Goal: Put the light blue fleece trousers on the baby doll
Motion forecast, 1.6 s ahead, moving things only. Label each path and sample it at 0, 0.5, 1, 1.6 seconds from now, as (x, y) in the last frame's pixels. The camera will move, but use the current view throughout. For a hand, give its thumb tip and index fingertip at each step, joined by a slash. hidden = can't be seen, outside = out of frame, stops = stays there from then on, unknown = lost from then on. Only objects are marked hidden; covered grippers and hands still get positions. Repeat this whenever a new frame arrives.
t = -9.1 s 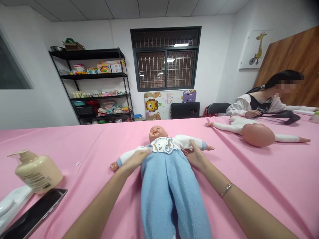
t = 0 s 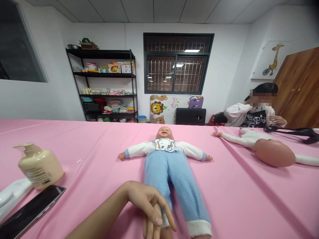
left hand: (158, 227)/(178, 235) (158, 228)/(177, 236) (151, 158)/(153, 159) (143, 153)/(144, 153)

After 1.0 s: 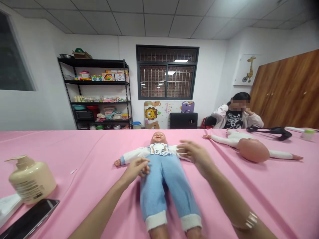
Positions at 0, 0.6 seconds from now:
left hand: (147, 164)/(149, 164) (140, 160)/(140, 159)
right hand: (177, 149)/(175, 147) (167, 169)/(167, 165)

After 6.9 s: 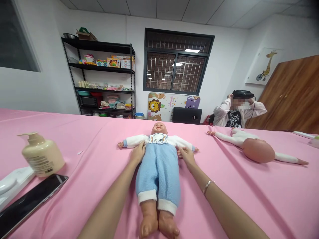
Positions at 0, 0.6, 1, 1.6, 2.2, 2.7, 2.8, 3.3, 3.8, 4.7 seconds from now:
left hand: (145, 148)/(146, 142) (148, 150)/(148, 144) (148, 150)/(148, 144) (147, 149)/(146, 144) (149, 147)/(148, 148) (148, 145)/(146, 148) (145, 146)/(144, 147) (144, 144)/(141, 140) (155, 148)/(150, 154) (154, 148)/(152, 152)

